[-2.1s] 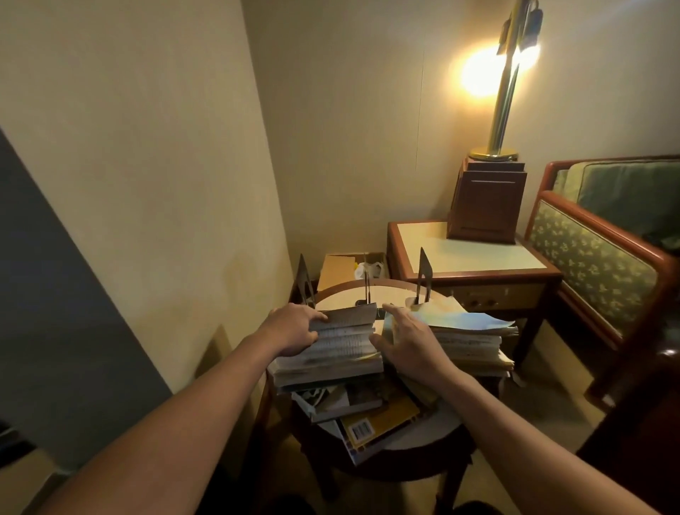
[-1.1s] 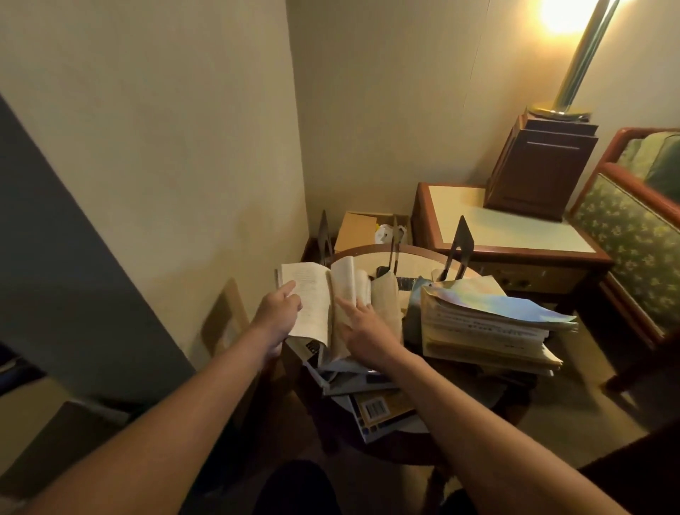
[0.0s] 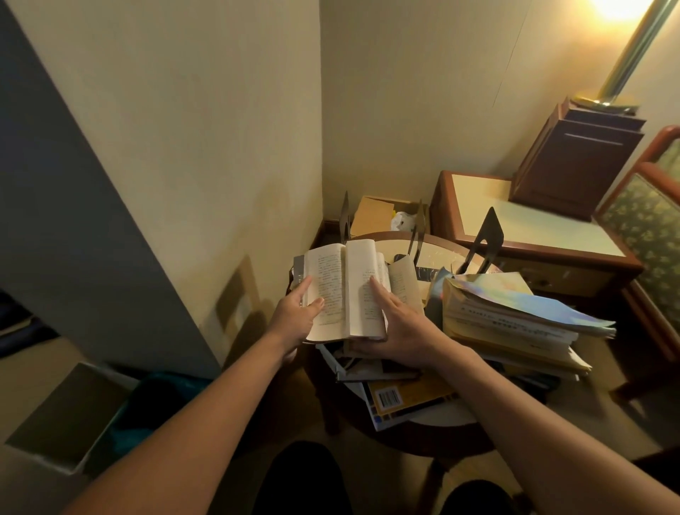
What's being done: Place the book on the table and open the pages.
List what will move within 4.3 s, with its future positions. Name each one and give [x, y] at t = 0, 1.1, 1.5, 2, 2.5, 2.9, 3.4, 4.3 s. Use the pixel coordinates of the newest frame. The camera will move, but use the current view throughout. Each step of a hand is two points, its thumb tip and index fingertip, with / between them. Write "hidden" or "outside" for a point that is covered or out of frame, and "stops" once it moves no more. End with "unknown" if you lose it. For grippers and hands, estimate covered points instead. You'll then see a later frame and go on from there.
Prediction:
gray paperback book: [346, 292] [351, 296] [349, 300] [349, 305] stops
left hand: [321, 300]/[308, 272] [326, 308]/[293, 290] [326, 308]/[311, 276] [328, 282]/[325, 264] [321, 328]/[322, 305] [325, 288]/[325, 267] [321, 345]/[322, 319] [320, 334]/[315, 305]
right hand: [354, 348]/[373, 273] [331, 307]/[334, 279] [329, 305]/[338, 273] [335, 304]/[336, 277] stops

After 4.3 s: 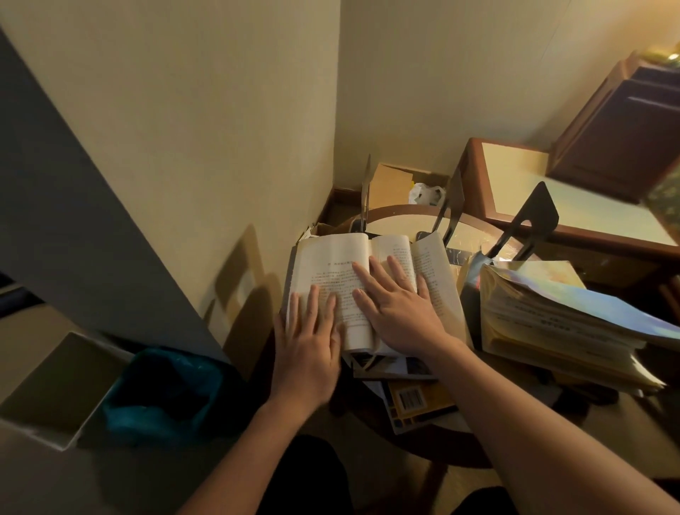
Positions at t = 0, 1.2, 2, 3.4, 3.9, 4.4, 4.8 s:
gray paperback book: [371, 293] [372, 287] [375, 276] [376, 288] [380, 282] [367, 286] [385, 291]
left hand: [338, 327]/[331, 290] [346, 297]/[311, 251] [348, 278]/[337, 233] [334, 286]/[315, 243] [331, 275]/[320, 237] [328, 292]/[298, 258] [340, 308]/[314, 267]
right hand: [356, 291]/[357, 258] [368, 313]/[401, 259] [383, 286]/[395, 257] [439, 299]/[430, 288] [365, 305]/[367, 302] [338, 315]/[335, 281] [368, 285]/[367, 257]

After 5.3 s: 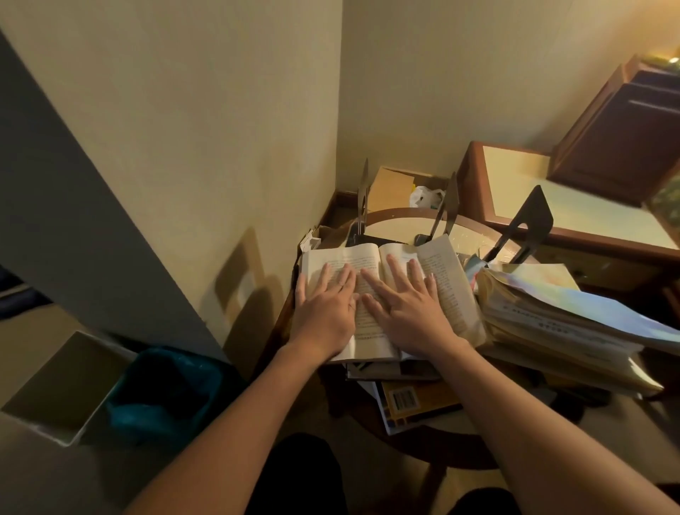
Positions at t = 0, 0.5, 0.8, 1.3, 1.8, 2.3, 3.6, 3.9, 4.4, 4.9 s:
left hand: [356, 292]/[353, 265] [355, 321]/[351, 292] [350, 297]/[348, 267] [353, 317]/[352, 287] [347, 279]/[344, 252] [357, 312]/[352, 281] [350, 319]/[346, 286] [354, 273]/[348, 246] [356, 335]/[352, 305] [349, 272]/[342, 248]

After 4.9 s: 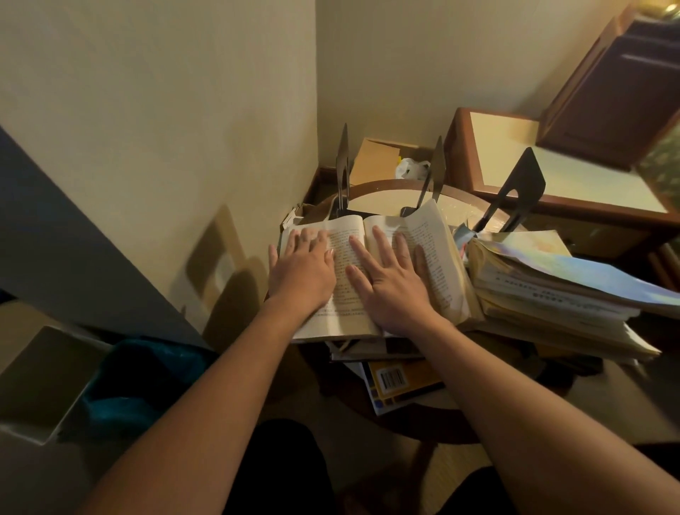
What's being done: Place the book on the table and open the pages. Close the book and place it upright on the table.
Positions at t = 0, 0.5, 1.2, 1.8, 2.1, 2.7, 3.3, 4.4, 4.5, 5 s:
gray paperback book: [370, 273] [370, 272] [358, 293] [355, 301] [358, 297] [347, 279] [341, 276] [342, 287] stops
left hand: [329, 248]/[320, 222] [332, 291]/[283, 261] [302, 322]/[288, 276] [289, 330]/[279, 277] [292, 321]/[282, 266] [322, 282]/[295, 234] [341, 295]/[307, 265] [347, 254]/[348, 221] [349, 242]/[350, 213] [346, 281]/[334, 237]
right hand: [347, 267]/[352, 232] [349, 268]/[355, 233] [403, 337]/[403, 316] [417, 344]/[431, 298] [428, 320]/[431, 273] [373, 284]/[399, 209] [345, 308]/[336, 285] [350, 288]/[355, 248] stops

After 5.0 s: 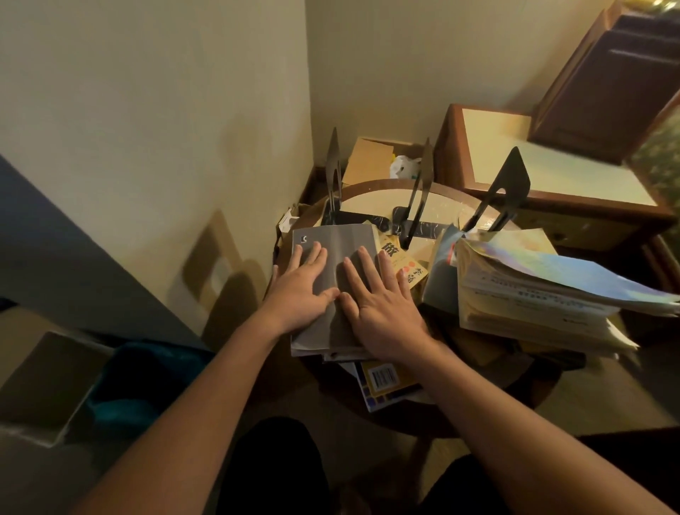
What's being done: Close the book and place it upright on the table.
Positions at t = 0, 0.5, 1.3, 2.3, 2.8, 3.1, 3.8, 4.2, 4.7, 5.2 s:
gray paperback book: [334, 287] [336, 287] [336, 283] [386, 249] [414, 270] [395, 271] [417, 282] [408, 284] [412, 313] [426, 292]
left hand: [336, 284]/[324, 241] [338, 263]/[287, 228] [298, 298]/[294, 293] [381, 261]/[370, 227] [403, 295]/[387, 269] [360, 256]/[346, 188] [370, 294]/[386, 239] [368, 266]/[390, 213] [390, 217]/[392, 163] [403, 226]/[404, 195]
right hand: [340, 293]/[347, 254] [341, 292]/[347, 253] [352, 340]/[354, 288] [408, 265]/[389, 228] [438, 286]/[450, 218] [426, 291]/[421, 227] [450, 288]/[470, 234] [451, 266]/[449, 206] [454, 244]/[532, 156] [479, 236]/[494, 201]

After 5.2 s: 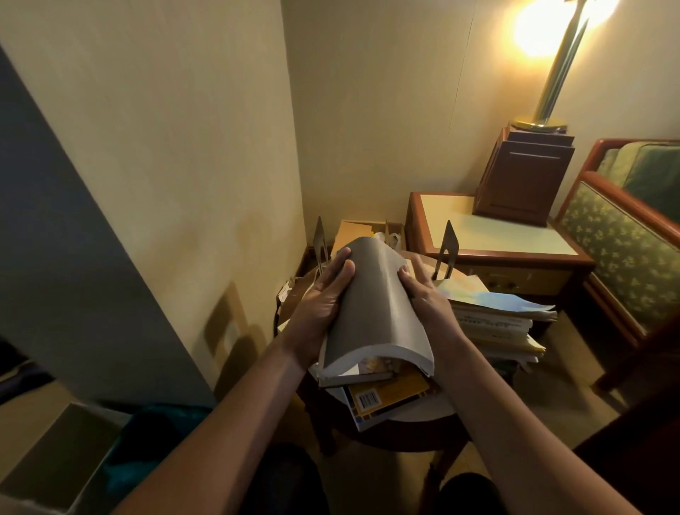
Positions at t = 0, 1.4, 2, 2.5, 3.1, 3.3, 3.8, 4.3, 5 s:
gray paperback book: [375, 308] [361, 296] [374, 328] [331, 290] [326, 225] [328, 227] [329, 256] [341, 248] [342, 246]
left hand: [353, 267]/[355, 252] [351, 251]/[334, 236] [341, 254]/[349, 240] [333, 255]/[351, 243] [326, 190]/[329, 186] [328, 197]/[329, 193] [331, 230]/[331, 229] [332, 248]/[335, 222] [333, 269]/[326, 235]
right hand: [399, 271]/[412, 253] [373, 274]/[368, 266] [385, 296]/[385, 249] [349, 281]/[362, 237] [341, 314]/[349, 293] [339, 311]/[349, 287] [342, 311]/[350, 288] [340, 312]/[349, 289] [343, 320]/[355, 297]

